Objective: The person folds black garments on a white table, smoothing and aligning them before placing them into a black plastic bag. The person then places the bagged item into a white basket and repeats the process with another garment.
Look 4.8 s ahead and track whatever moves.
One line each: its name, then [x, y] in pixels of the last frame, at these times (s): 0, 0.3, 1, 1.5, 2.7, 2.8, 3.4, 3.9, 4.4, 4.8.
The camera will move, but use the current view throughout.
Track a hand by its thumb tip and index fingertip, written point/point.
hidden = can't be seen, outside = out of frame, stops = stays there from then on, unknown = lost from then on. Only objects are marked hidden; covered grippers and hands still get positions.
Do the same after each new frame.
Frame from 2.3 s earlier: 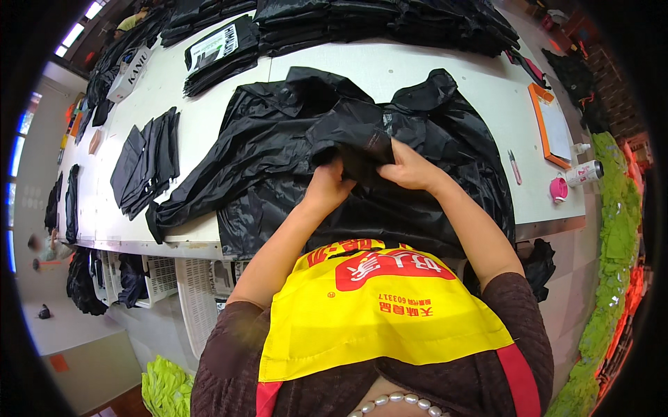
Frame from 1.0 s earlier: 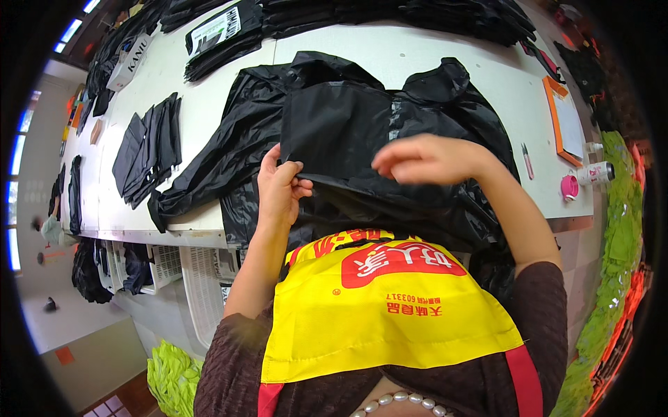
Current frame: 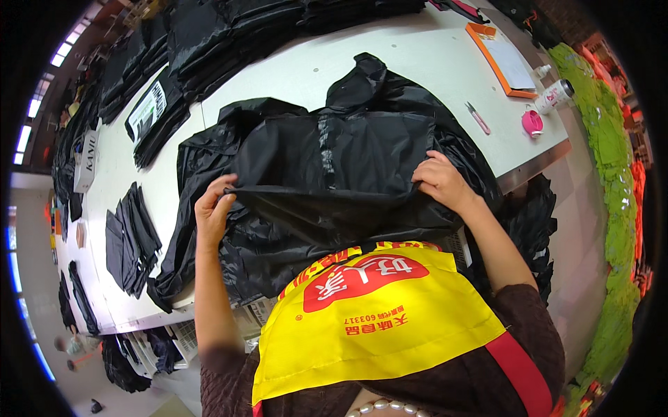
black rain jacket: [334, 193] [329, 189] [329, 187] [325, 179] [321, 177] [322, 177] [323, 189] stops
left hand: [232, 196]/[230, 196] [254, 193]/[237, 198] [352, 242]/[364, 230] [374, 187]/[370, 160] [319, 193]/[325, 172] [319, 191]/[325, 170] [326, 179]/[312, 154] [311, 192]/[308, 189] [328, 196]/[323, 181] [335, 186]/[330, 183]
right hand: [422, 184]/[419, 179] [423, 146]/[432, 148] [369, 175]/[368, 145] [407, 141]/[426, 122] [332, 160]/[322, 136] [331, 165]/[322, 140] [339, 171]/[333, 144] [375, 171]/[376, 167] [347, 201]/[338, 171] [351, 186]/[350, 178]

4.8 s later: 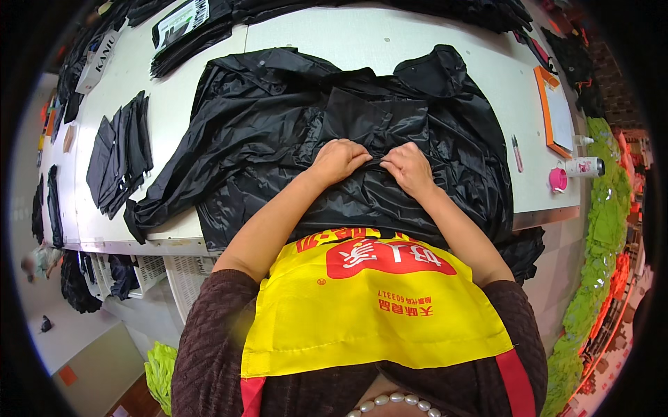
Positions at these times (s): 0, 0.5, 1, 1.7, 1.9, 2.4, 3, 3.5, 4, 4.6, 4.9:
black rain jacket: [357, 162] [358, 162] [358, 158] [358, 151] [359, 152] [357, 145] [345, 135] [341, 128] [343, 124] [359, 133] [358, 129]
left hand: [368, 161]/[364, 156] [371, 154]/[362, 152] [369, 150]/[366, 143] [375, 131]/[369, 127] [376, 131]/[377, 118] [372, 117]/[377, 100] [373, 92]/[379, 86] [380, 79]/[385, 74] [391, 79]/[383, 64] [394, 78]/[375, 72] [417, 82]/[415, 75]
right hand: [384, 167]/[386, 159] [384, 163]/[386, 154] [382, 154]/[384, 146] [385, 140]/[386, 128] [383, 131]/[386, 124] [385, 106]/[386, 105] [373, 68]/[375, 67] [357, 56]/[363, 53] [352, 48]/[358, 46] [423, 73]/[426, 73] [417, 70]/[418, 70]

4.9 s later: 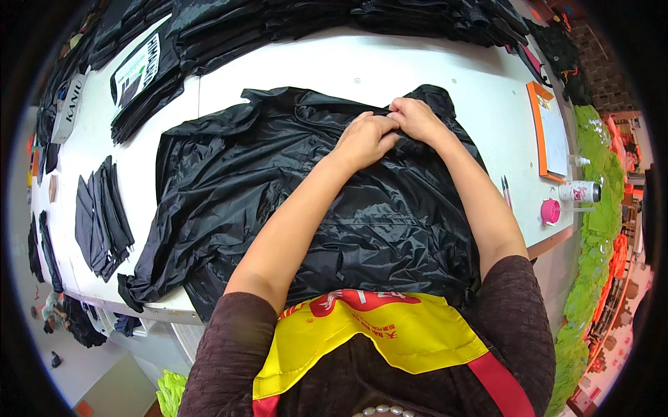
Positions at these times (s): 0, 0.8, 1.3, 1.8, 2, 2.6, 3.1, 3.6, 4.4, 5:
pink thread snips: [506, 191] [506, 191] [506, 191] [507, 177] [501, 189] [444, 152] [415, 137] [404, 139] [515, 196] [515, 196]
left hand: [392, 136]/[391, 125] [389, 117]/[383, 110] [389, 136]/[390, 127] [392, 149]/[396, 144] [397, 148]/[396, 143] [394, 131]/[390, 128] [397, 129]/[396, 129] [389, 112]/[390, 113] [250, 332]/[255, 331] [411, 143]/[411, 130]
right hand: [393, 114]/[394, 112] [400, 104]/[399, 96] [404, 135]/[405, 131] [500, 168]/[505, 160] [499, 192]/[507, 188] [449, 154]/[444, 157] [417, 144]/[427, 145] [409, 140]/[418, 141] [461, 155]/[463, 140] [427, 142]/[429, 137]

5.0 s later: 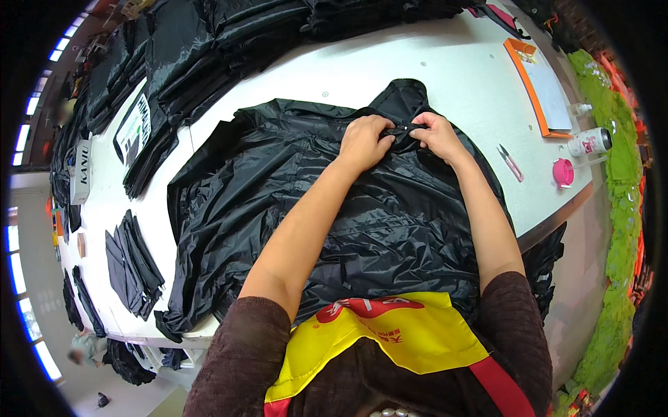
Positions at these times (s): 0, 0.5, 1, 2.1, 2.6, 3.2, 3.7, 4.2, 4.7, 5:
black rain jacket: [334, 203] [331, 202] [329, 206] [293, 239] [286, 243] [329, 214] [329, 226] [324, 271] [268, 245] [285, 198]
pink thread snips: [510, 163] [510, 163] [510, 163] [243, 130] [227, 120] [281, 135] [466, 196] [512, 219] hidden hidden
left hand: [393, 140]/[390, 127] [371, 116]/[364, 121] [223, 146]/[198, 137] [251, 222]/[252, 207] [224, 217]/[231, 207] [199, 211]/[206, 199] [218, 234]/[189, 214] [222, 298]/[209, 284] [69, 321]/[63, 309] [115, 275]/[107, 258]
right hand: [410, 134]/[411, 129] [419, 123]/[421, 119] [465, 120]/[468, 97] [254, 139]/[254, 123] [231, 124]/[247, 129] [278, 138]/[278, 130] [448, 220]/[475, 171] [486, 231]/[486, 213] unknown

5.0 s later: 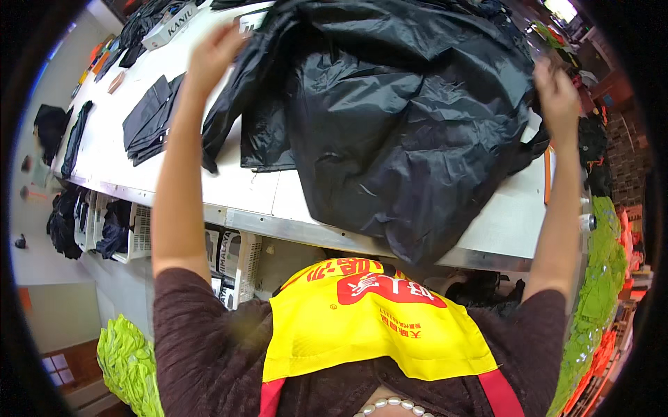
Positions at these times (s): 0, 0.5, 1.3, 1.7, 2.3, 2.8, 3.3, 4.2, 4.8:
black rain jacket: [391, 109] [369, 109] [362, 113] [353, 115] [339, 118] [343, 112] [343, 112] [366, 114] [374, 118]
pink thread snips: hidden hidden [434, 214] [339, 193] [280, 200] [294, 200] [334, 211] [351, 169] [381, 170]
left hand: [239, 44]/[237, 36] [239, 159]/[237, 162] [258, 176]/[253, 174] [262, 200]/[263, 200] [266, 211]/[264, 209] [267, 247]/[267, 254] [183, 186]/[171, 186] [298, 226]/[282, 204] [290, 184]/[315, 178]
right hand: [540, 79]/[542, 80] [417, 233]/[416, 218] [427, 216]/[429, 211] [337, 198]/[335, 203] [278, 198]/[287, 210] [295, 202]/[305, 208] [330, 219]/[337, 217] [331, 196]/[329, 183] [383, 167]/[356, 176]

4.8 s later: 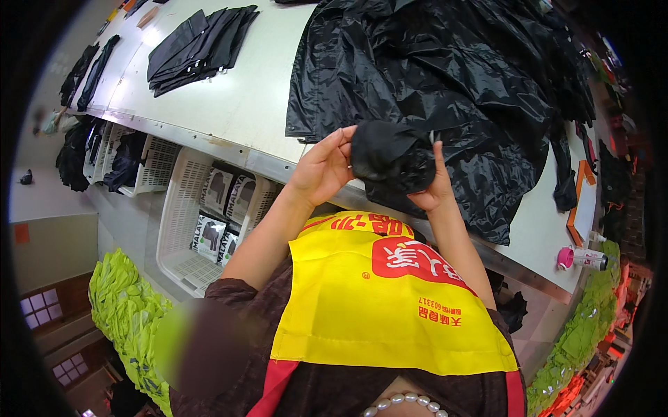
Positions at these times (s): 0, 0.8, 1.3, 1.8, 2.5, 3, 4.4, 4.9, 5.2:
black rain jacket: [433, 89] [438, 97] [439, 95] [439, 97] [436, 98] [435, 101] [440, 108] [454, 99] [467, 102]
pink thread snips: [433, 141] [425, 144] [413, 168] [398, 188] [423, 186] [417, 191] [440, 163] hidden hidden
left hand: [341, 130]/[368, 130] [372, 156]/[386, 164] [384, 155]/[395, 169] [396, 160]/[395, 174] [400, 170]/[402, 189] [400, 171]/[401, 188] [396, 225]/[404, 200] [376, 161]/[376, 143] [345, 174]/[352, 168]
right hand: [434, 139]/[404, 141] [403, 160]/[401, 155] [394, 173]/[399, 156] [403, 186]/[407, 180] [425, 195]/[430, 177] [419, 201]/[423, 185] [430, 164]/[414, 166] [402, 144]/[413, 139] [422, 154]/[430, 146]

